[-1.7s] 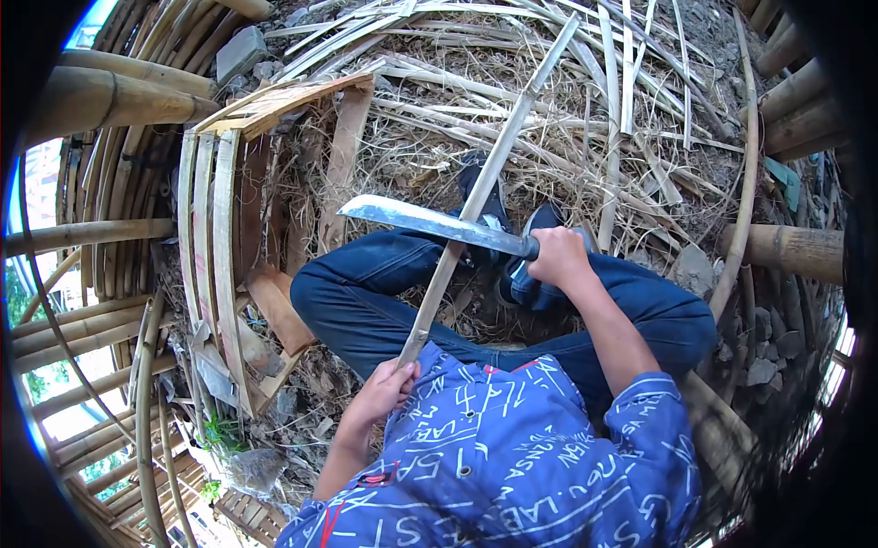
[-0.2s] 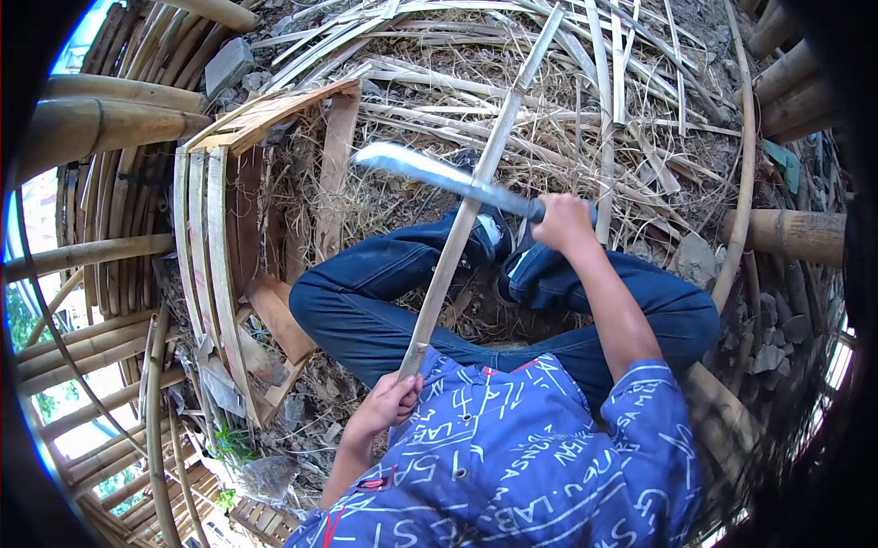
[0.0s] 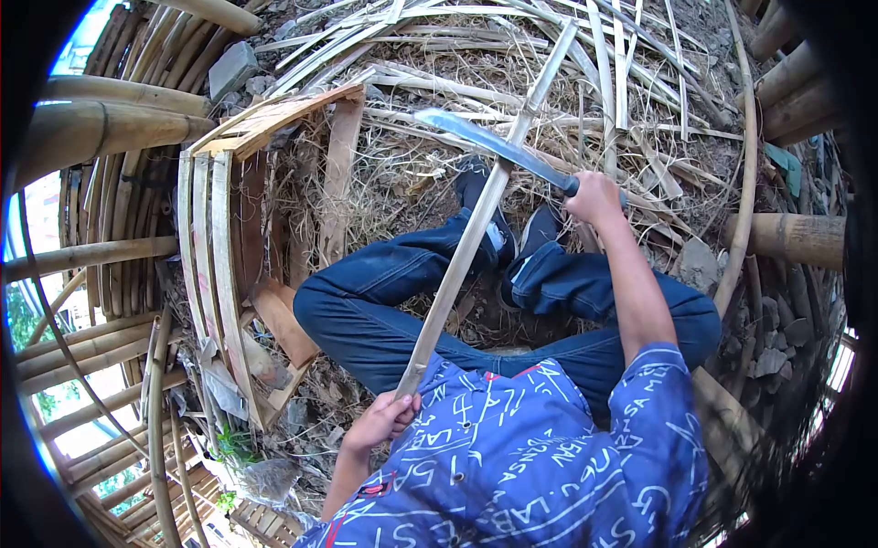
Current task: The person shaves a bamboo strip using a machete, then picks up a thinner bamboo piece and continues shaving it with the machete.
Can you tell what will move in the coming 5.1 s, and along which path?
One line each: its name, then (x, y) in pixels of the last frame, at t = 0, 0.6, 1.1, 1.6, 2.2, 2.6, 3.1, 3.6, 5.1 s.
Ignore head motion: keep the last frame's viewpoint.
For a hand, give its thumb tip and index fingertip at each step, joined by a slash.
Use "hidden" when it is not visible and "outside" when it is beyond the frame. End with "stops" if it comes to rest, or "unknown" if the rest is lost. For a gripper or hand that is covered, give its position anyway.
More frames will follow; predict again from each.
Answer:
machete with dark handle: (514, 153) (507, 137) (426, 320) (488, 197) (506, 162) (496, 184) (504, 173) (524, 151) (535, 150)
long flat bamboo strip: (484, 208) (478, 199) (492, 190) (482, 199) (481, 198) (481, 202) (490, 199) (494, 206) (500, 185)
left hand: (410, 393)/(415, 406) (405, 386)/(409, 399) (433, 364)/(439, 375) (418, 382)/(424, 394) (408, 386)/(416, 397) (407, 391)/(415, 402) (411, 387)/(419, 398) (414, 393)/(420, 404) (415, 387)/(422, 394)
right hand: (573, 191)/(572, 182) (566, 193)/(568, 187) (497, 336)/(501, 320) (550, 232)/(554, 221) (571, 188)/(572, 176) (561, 206)/(564, 193) (561, 206)/(564, 199) (578, 188)/(580, 181) (580, 185)/(584, 178)

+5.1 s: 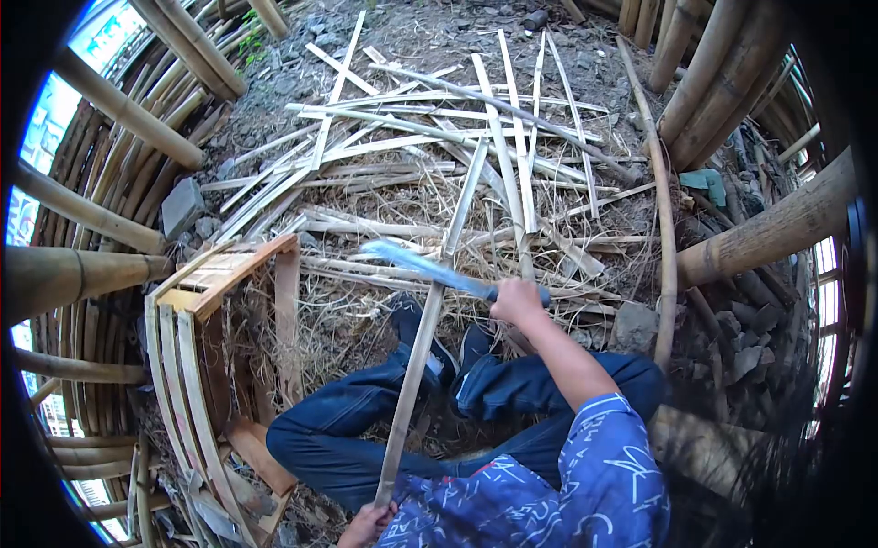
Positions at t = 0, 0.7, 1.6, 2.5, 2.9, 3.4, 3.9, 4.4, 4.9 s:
machete with dark handle: (453, 278) (389, 437) (434, 345) (421, 357) (430, 326) (459, 270) (410, 383) (391, 442) (435, 347)
long flat bamboo strip: (429, 315) (429, 318) (427, 328) (415, 326) (421, 326) stops
left hand: (390, 501)/(398, 505) (395, 490)/(400, 501) (397, 491)/(401, 501) (393, 495)/(395, 506) (393, 496)/(397, 507) (391, 507)/(396, 514) (397, 489)/(398, 501) stops
right hand: (499, 299)/(502, 291) (456, 439)/(453, 427) (491, 359)/(493, 348) (478, 359)/(479, 347) (489, 336)/(491, 326) (511, 283)/(514, 273) (467, 393)/(468, 382) (454, 443)/(453, 430) (492, 353)/(495, 340)

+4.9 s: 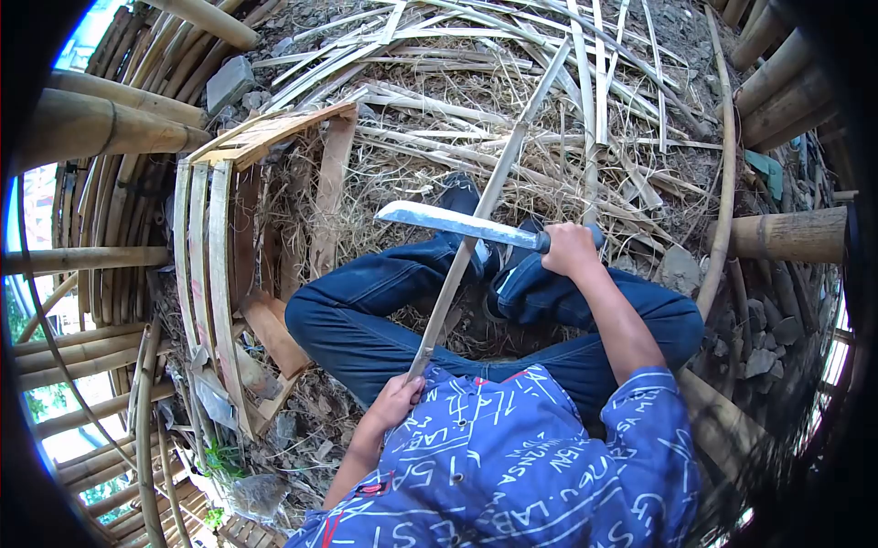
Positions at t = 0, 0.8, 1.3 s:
machete with dark handle: (488, 230) (474, 247) (488, 217)

